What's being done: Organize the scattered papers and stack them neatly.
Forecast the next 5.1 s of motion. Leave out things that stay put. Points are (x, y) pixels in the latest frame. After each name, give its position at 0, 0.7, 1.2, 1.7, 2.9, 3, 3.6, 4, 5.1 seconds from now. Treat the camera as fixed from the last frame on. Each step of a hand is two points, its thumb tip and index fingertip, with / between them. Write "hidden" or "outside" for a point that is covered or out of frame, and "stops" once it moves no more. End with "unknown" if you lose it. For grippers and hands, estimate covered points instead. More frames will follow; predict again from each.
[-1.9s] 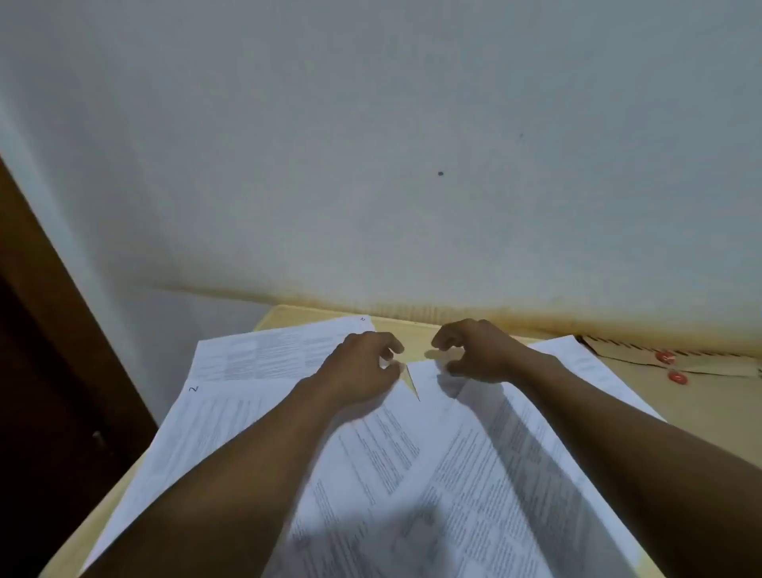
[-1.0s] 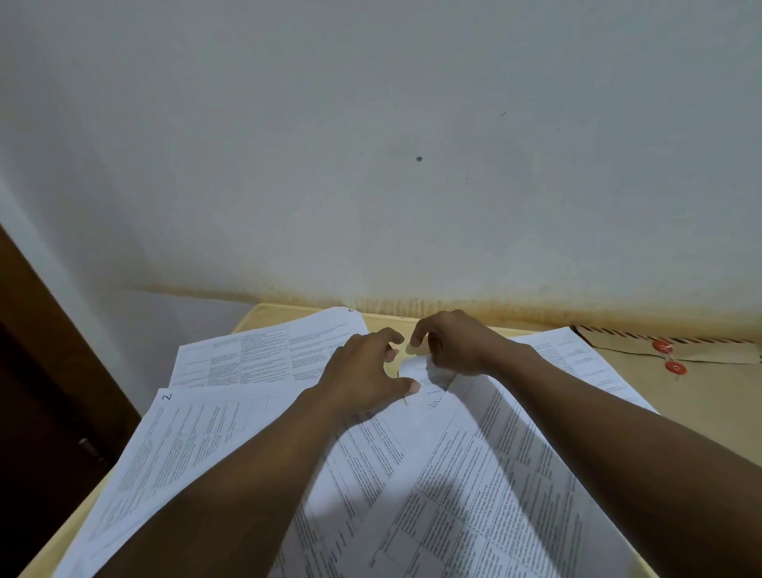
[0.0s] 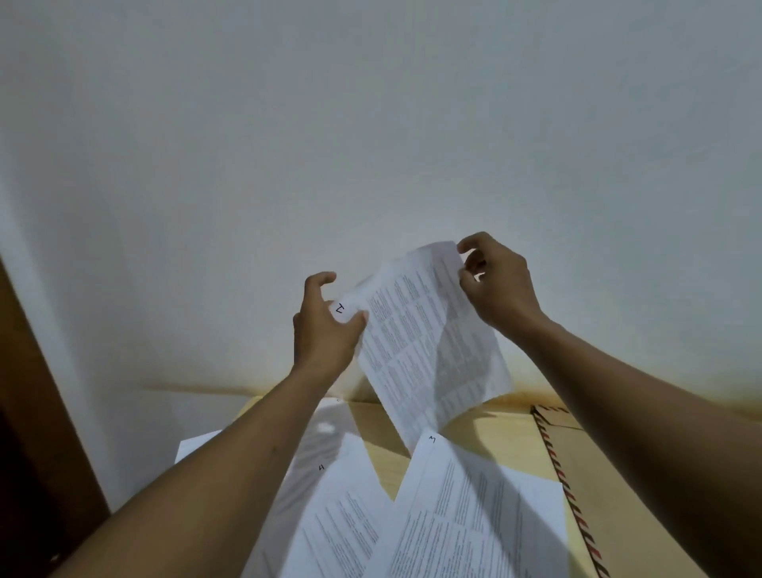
printed sheet marked 1: (423, 340) (331, 366) (168, 532) outside (141, 572) (144, 539) (181, 374) (238, 428) (323, 453)
printed sheet marked 2: hidden hidden hidden (235, 514) (227, 430) (226, 398) (250, 279) (306, 300) hidden
left hand: (364, 310)/(335, 274) (341, 272)/(315, 247) (197, 377)/(192, 358) (150, 535)/(147, 518) (166, 450)/(163, 435) (169, 422)/(166, 408) (194, 283)/(191, 270) (256, 295)/(258, 281) (321, 342)/(324, 332)
right hand: (463, 270)/(458, 251) (381, 266)/(378, 265) (270, 370)/(268, 369) (272, 474)/(262, 460) (267, 414)/(263, 417) (275, 391)/(270, 395) (298, 311)/(289, 314) (353, 330)/(340, 338) (391, 352)/(377, 359)

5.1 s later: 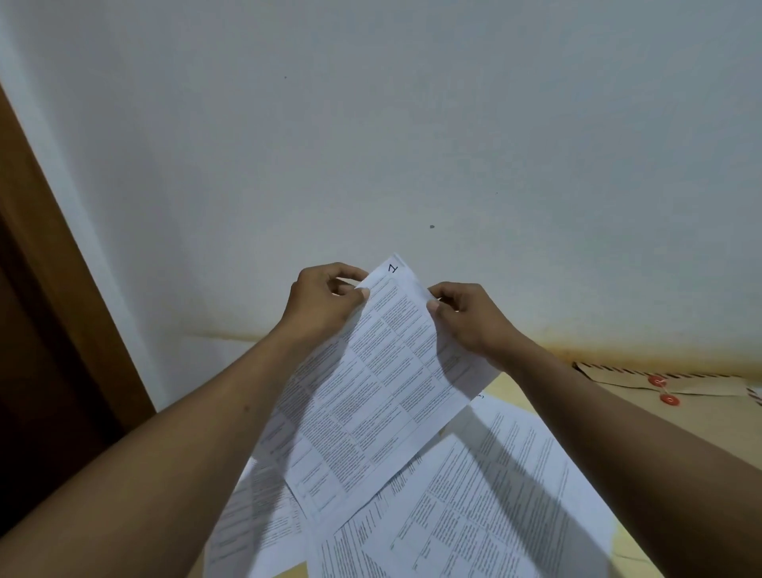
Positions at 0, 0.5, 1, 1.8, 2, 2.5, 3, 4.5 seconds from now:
printed sheet marked 1: (369, 393) (369, 387) (372, 397) (386, 406) (387, 407) (387, 409) (378, 404) (386, 403)
left hand: (366, 289)/(368, 279) (356, 283)/(366, 271) (372, 286)/(373, 279) (378, 295)/(381, 289) (378, 293)/(381, 290) (381, 302)/(378, 289) (378, 297)/(379, 289) (376, 290)/(379, 274)
right hand: (435, 301)/(420, 308) (434, 295)/(423, 287) (446, 301)/(424, 302) (457, 307)/(434, 296) (457, 307)/(434, 297) (459, 310)/(436, 302) (460, 314)/(436, 306) (464, 309)/(443, 294)

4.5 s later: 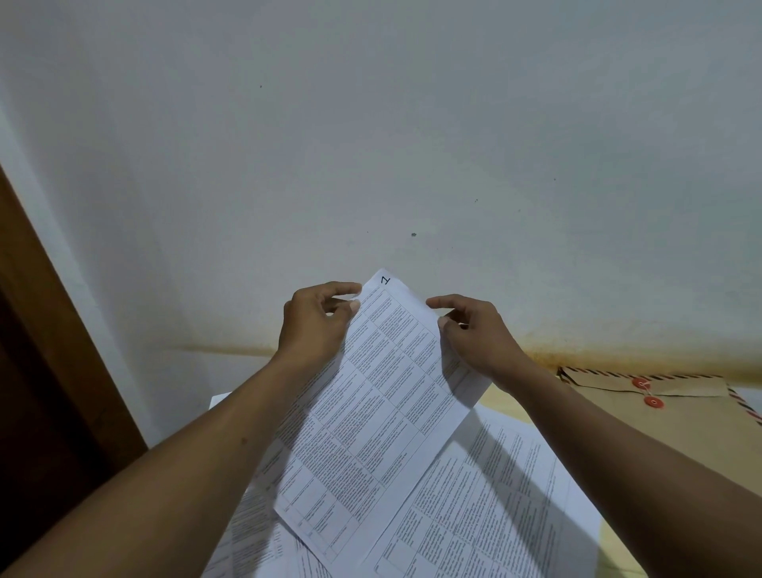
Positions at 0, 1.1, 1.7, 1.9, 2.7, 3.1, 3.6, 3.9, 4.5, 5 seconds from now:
printed sheet marked 1: (369, 417) (372, 483) (427, 507) (430, 499) (435, 476) (434, 476) (429, 475) (428, 476) (422, 467) (423, 461)
printed sheet marked 3: (488, 507) (488, 507) (546, 488) (552, 472) (573, 451) hidden hidden hidden hidden hidden
left hand: (356, 301)/(359, 285) (371, 372)/(375, 366) (413, 407)/(419, 397) (415, 398)/(421, 388) (419, 374)/(427, 361) (415, 370)/(420, 359) (412, 371)/(417, 358) (415, 376)/(421, 357) (410, 385)/(422, 354) (406, 371)/(410, 348)
right hand: (446, 318)/(426, 304) (466, 397)/(449, 396) (494, 431)/(485, 395) (490, 400)/(479, 393) (482, 365)/(461, 365) (463, 363)/(451, 363) (461, 360)/(449, 349) (464, 356)/(453, 346) (487, 370)/(467, 367) (483, 367)/(467, 359)

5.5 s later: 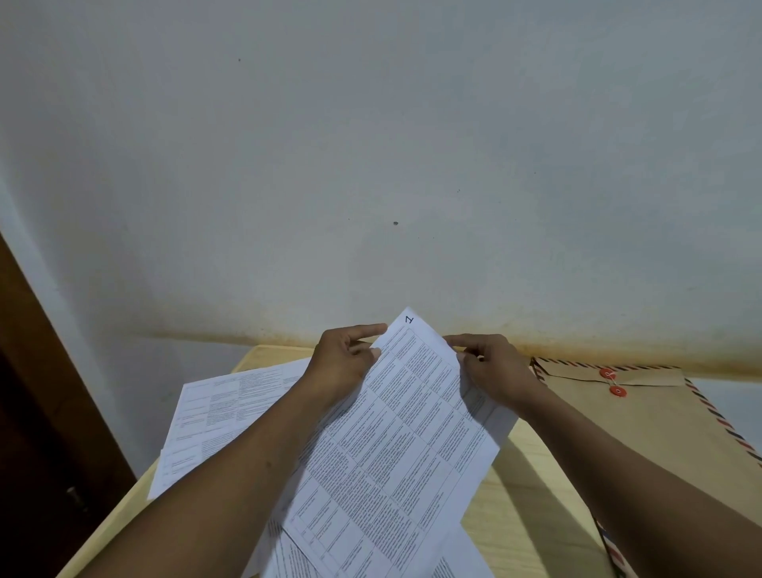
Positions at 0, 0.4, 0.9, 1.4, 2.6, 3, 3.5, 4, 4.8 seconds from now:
printed sheet marked 1: (393, 447) (385, 446) (384, 440) (384, 447) (377, 434) (376, 434) (377, 453) (365, 459) (265, 558)
left hand: (375, 354)/(383, 330) (372, 345)/(380, 327) (371, 343)/(380, 322) (372, 347)/(380, 330) (354, 335)/(359, 314) (363, 339)/(370, 319) (365, 356)/(376, 337) (358, 355)/(366, 333) (250, 473)/(265, 452)
right hand: (470, 356)/(435, 344) (455, 353)/(441, 343) (467, 360)/(442, 352) (468, 361)/(444, 356) (476, 364)/(461, 351) (459, 349)/(453, 331) (433, 340)/(421, 332) (420, 343)/(410, 335) (341, 439)/(325, 446)

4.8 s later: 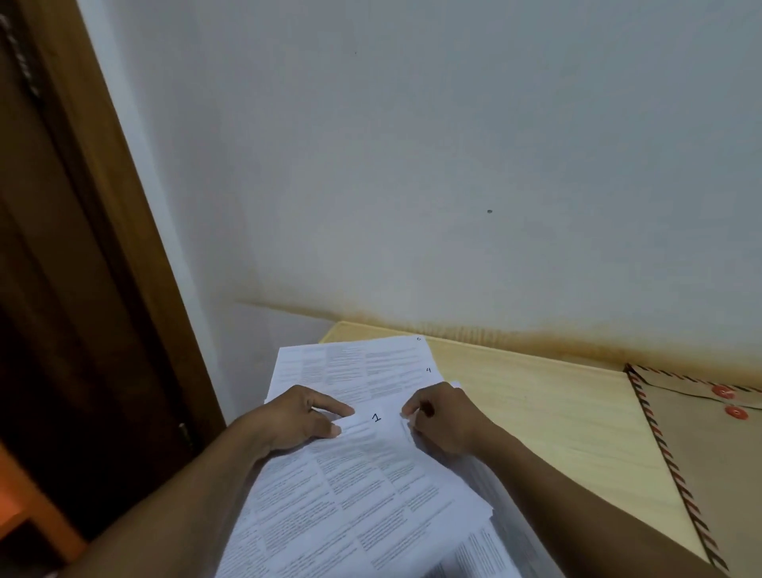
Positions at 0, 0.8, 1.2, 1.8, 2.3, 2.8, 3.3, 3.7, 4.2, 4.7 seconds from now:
printed sheet marked 1: (351, 507) (339, 495) (371, 470) (453, 449) (458, 449) (459, 445) (466, 447) (454, 444) (455, 432) (451, 426)
printed sheet marked 5: (482, 542) (470, 533) (489, 510) (512, 340) hidden hidden hidden hidden hidden hidden
left hand: (340, 430)/(353, 415) (323, 423)/(338, 406) (352, 387)/(363, 369) (437, 350)/(446, 331) (443, 351)/(452, 330) (450, 352)/(459, 333) (452, 353)/(458, 334) (441, 351)/(449, 329) (435, 341)/(440, 314) (436, 333)/(439, 305)
right hand: (423, 414)/(406, 418) (407, 425)/(407, 384) (444, 385)/(442, 352) (535, 384)/(526, 376) (501, 347)/(506, 356) (509, 349)/(502, 356) (512, 349)/(501, 359) (524, 361)/(513, 370) (556, 370)/(542, 366) (549, 386)/(552, 353)

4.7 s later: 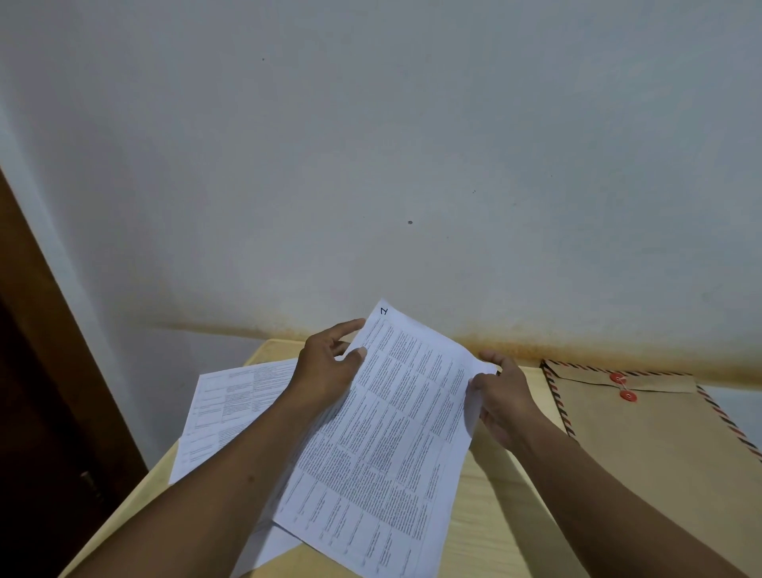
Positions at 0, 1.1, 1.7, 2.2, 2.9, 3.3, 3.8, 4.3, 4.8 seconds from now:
printed sheet marked 1: (381, 441) (369, 440) (381, 472) (376, 473) (296, 530) (289, 523) (313, 492) (361, 476) (362, 473)
printed sheet marked 4: (211, 441) (211, 441) (211, 441) (211, 441) (211, 441) (292, 407) (317, 385) (431, 439) hidden
left hand: (362, 348)/(364, 319) (353, 346)/(365, 318) (376, 367)/(391, 344) (371, 357)/(377, 342) (291, 436)/(295, 424) (283, 421)/(290, 407) (313, 381)/(322, 368) (351, 364)/(360, 351) (356, 368)/(361, 355)
right hand: (473, 390)/(475, 357) (464, 367)/(483, 337) (442, 354)/(426, 354) (431, 356)/(412, 351) (360, 427)/(342, 430) (360, 422)/(379, 397) (395, 401)/(381, 393) (405, 374)/(399, 390) (412, 376)/(401, 384)

